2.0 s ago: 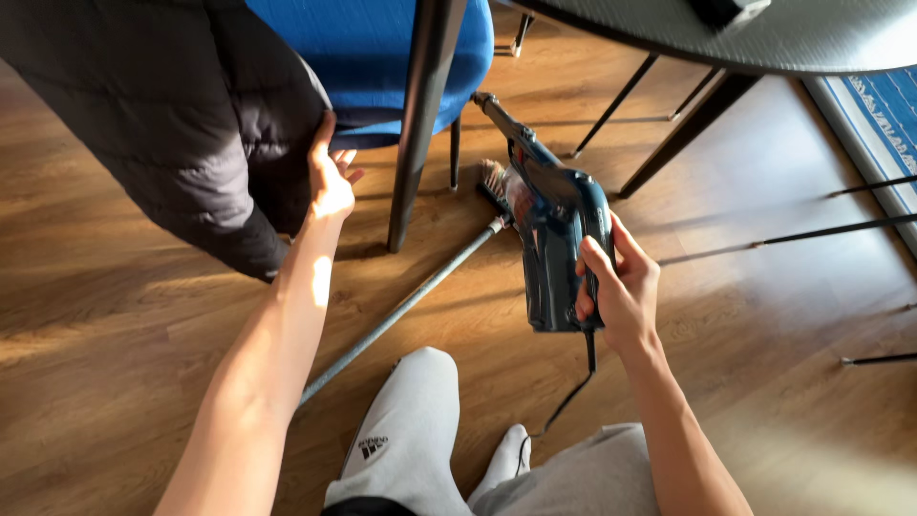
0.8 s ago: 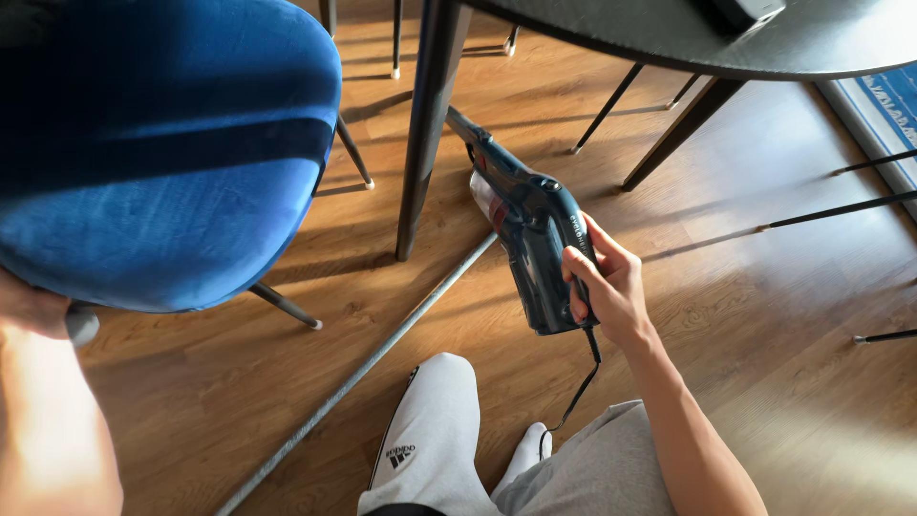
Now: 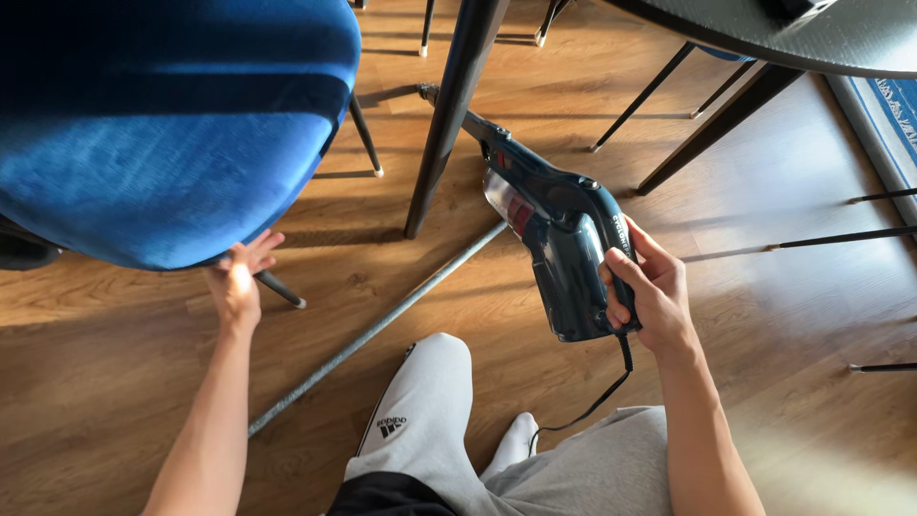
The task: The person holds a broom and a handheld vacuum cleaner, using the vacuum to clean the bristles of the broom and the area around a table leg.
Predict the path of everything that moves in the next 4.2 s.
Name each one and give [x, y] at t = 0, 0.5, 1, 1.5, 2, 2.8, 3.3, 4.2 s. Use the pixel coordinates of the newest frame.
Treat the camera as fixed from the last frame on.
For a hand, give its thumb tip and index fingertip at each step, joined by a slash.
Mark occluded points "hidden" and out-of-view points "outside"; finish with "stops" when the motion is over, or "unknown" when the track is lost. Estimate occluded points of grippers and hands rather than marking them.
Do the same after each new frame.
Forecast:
dark teal handheld vacuum cleaner: [556, 226] [579, 275] [625, 415] [598, 489] [380, 250] [359, 131] [403, 107] [413, 54]
blue velvet chair: [172, 126] [106, 114] stops
left hand: [233, 234]/[250, 222] [41, 238]/[83, 227] [499, 294]/[509, 297] [477, 347]/[514, 361] [349, 225]/[398, 255] [301, 180]/[321, 179] [387, 150]/[397, 145] [421, 104]/[415, 103]
right hand: [612, 251]/[612, 209] [646, 304]/[650, 257] [744, 507]/[739, 420] outside [384, 234]/[405, 190] [335, 135]/[369, 89] [425, 94]/[425, 77] [449, 6]/[438, 17]

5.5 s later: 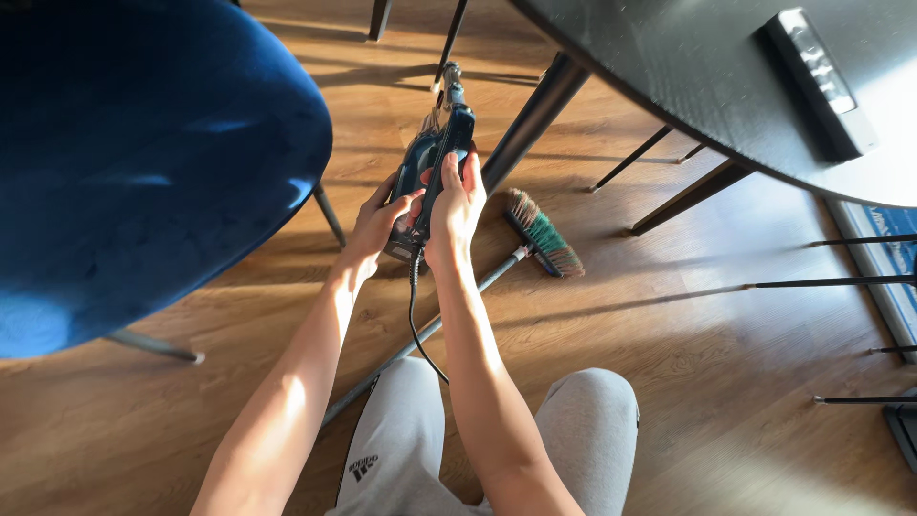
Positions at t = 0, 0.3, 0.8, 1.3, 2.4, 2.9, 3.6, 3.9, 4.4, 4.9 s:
dark teal handheld vacuum cleaner: [434, 161] [431, 205] [417, 319] [498, 366] [595, 315] [652, 346] [704, 401] [666, 398] [619, 364] [608, 360]
left hand: [410, 197]/[408, 173] [417, 241]/[405, 217] [377, 300]/[411, 282] [436, 307]/[475, 321] [486, 287]/[502, 294] [531, 321]/[544, 321] [566, 411]/[567, 386] [524, 412]/[529, 386] [492, 368]/[500, 349] [486, 356]/[494, 339]
right hand: [453, 151]/[443, 151] [454, 199]/[452, 181] [462, 333]/[457, 284] [564, 445]/[558, 364] [715, 354]/[672, 309] [806, 368]/[751, 341] [879, 427]/[846, 387] [814, 418]/[784, 355] [774, 380]/[749, 327] [757, 371]/[737, 324]

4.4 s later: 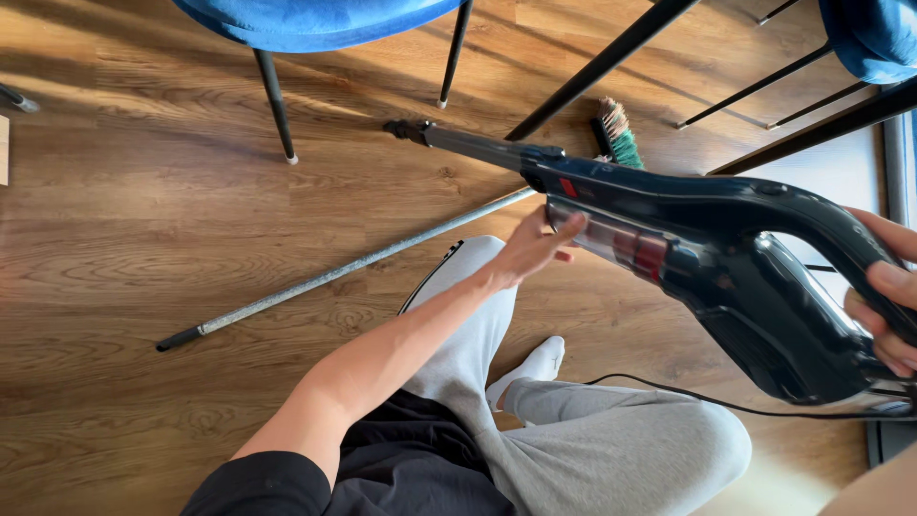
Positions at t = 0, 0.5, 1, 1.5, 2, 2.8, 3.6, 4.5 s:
dark teal handheld vacuum cleaner: [702, 241] [693, 235] [757, 302] [795, 326] [780, 220] [761, 157] [731, 74] [726, 51]
left hand: [581, 217]/[577, 217] [578, 205]/[572, 210] [630, 260]/[624, 258] [676, 270]/[663, 273] [677, 181]/[669, 192] [670, 125]/[656, 131] [738, 143]/[703, 145] [747, 104]/[692, 118]
right hand: [860, 269]/[841, 231] [848, 257]/[832, 224] [910, 346]/[891, 309] outside outside [899, 165]/[898, 142] [819, 62]/[826, 42] [809, 31]/[802, 18]

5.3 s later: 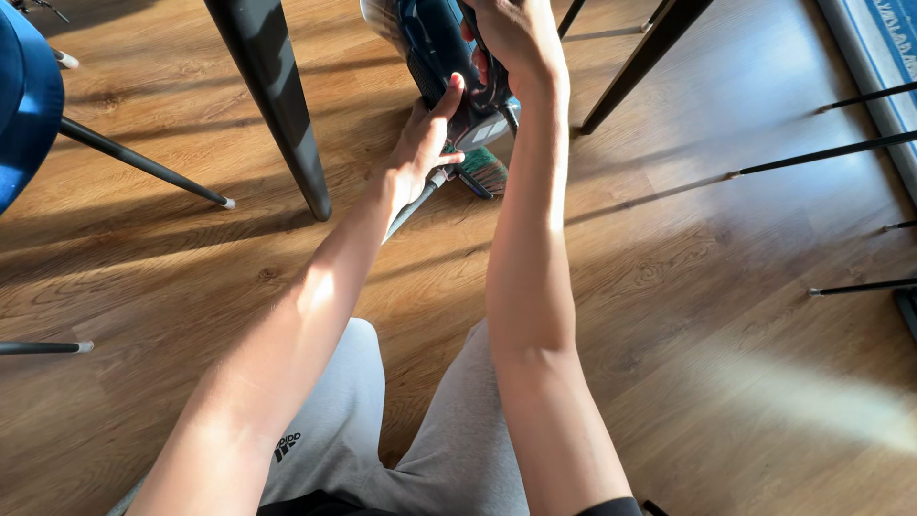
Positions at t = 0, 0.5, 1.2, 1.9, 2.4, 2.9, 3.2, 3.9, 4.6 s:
dark teal handheld vacuum cleaner: [447, 50] [475, 63] [496, 84] [426, 63] outside outside [397, 9] [528, 130] [511, 40]
left hand: [455, 79]/[444, 89] [481, 106]/[469, 102] [466, 107]/[469, 113] [417, 134]/[409, 116] [288, 100]/[282, 94] [302, 124]/[298, 118] [340, 155]/[336, 145] [538, 225]/[531, 185] [532, 122]/[501, 105]
right hand: outside/[466, 14] outside/[506, 21] [519, 6]/[524, 42] outside outside outside outside [598, 105]/[600, 63] [551, 8]/outside

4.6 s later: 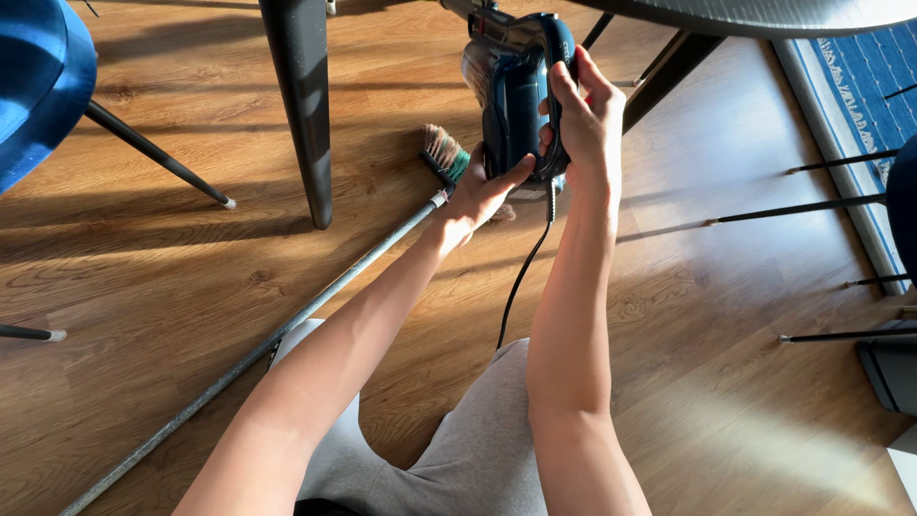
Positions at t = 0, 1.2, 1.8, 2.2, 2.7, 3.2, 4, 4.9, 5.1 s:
dark teal handheld vacuum cleaner: [516, 89] [474, 86] [517, 72] [583, 175] [509, 243] [464, 283] [557, 383] outside [211, 489]
broom with grey handle and green bristles: [318, 301] [318, 301] [318, 301] [318, 301] [318, 301] [277, 332] [39, 463] hidden hidden
left hand: [530, 165]/[502, 146] [439, 111]/[395, 69] [443, 143]/[409, 105] [457, 199]/[441, 171] [512, 284]/[480, 232] [283, 355]/[253, 344] [24, 484]/[41, 471] unknown
right hand: [555, 65]/[572, 37] [512, 24]/[515, 35] [558, 74]/[566, 40] [642, 214]/[653, 144] [527, 235]/[527, 255] [481, 298]/[490, 313] [615, 465]/[623, 438] outside/[271, 447] outside/[262, 438]

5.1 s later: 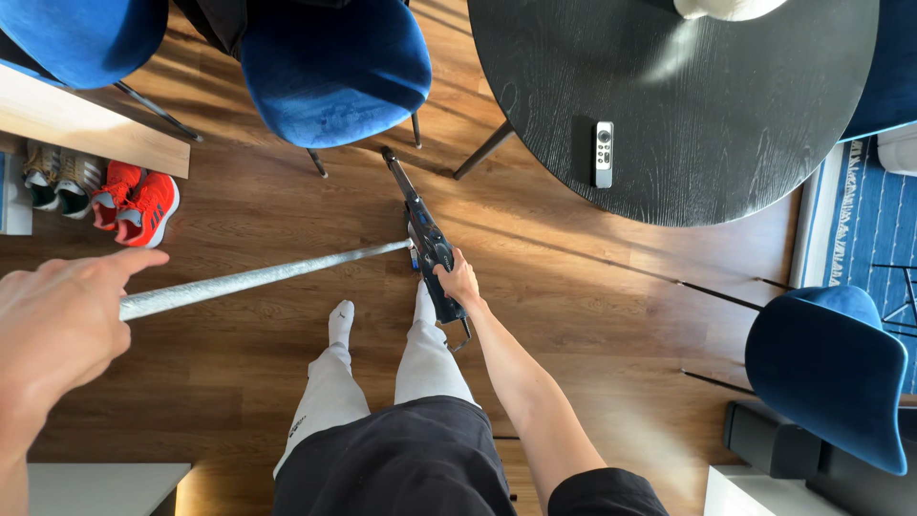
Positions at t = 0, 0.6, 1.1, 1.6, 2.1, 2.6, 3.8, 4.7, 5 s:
dark teal handheld vacuum cleaner: [433, 255] [463, 255] [477, 250] [474, 262] [444, 251] [475, 303] [471, 315] [486, 296] [470, 277]
broom with grey handle and green bristles: [272, 274] [309, 193] [326, 206] [311, 198] [318, 175] [305, 180] [312, 183] [228, 198] [236, 219]
left hand: [108, 326]/[152, 257] [267, 177]/[259, 162] [342, 190]/[338, 217] [318, 172]/[322, 199] [329, 153]/[329, 179] [314, 154]/[318, 178] [323, 158]/[328, 183] [236, 159]/[236, 196] [250, 186]/[258, 206]
right hand: [436, 266]/[446, 249] [468, 261]/[475, 263] [483, 258]/[490, 242] [478, 255]/[484, 248] [448, 242]/[458, 235] [489, 295]/[495, 290] [482, 307]/[486, 300] [498, 282]/[502, 281] [482, 267]/[485, 272]

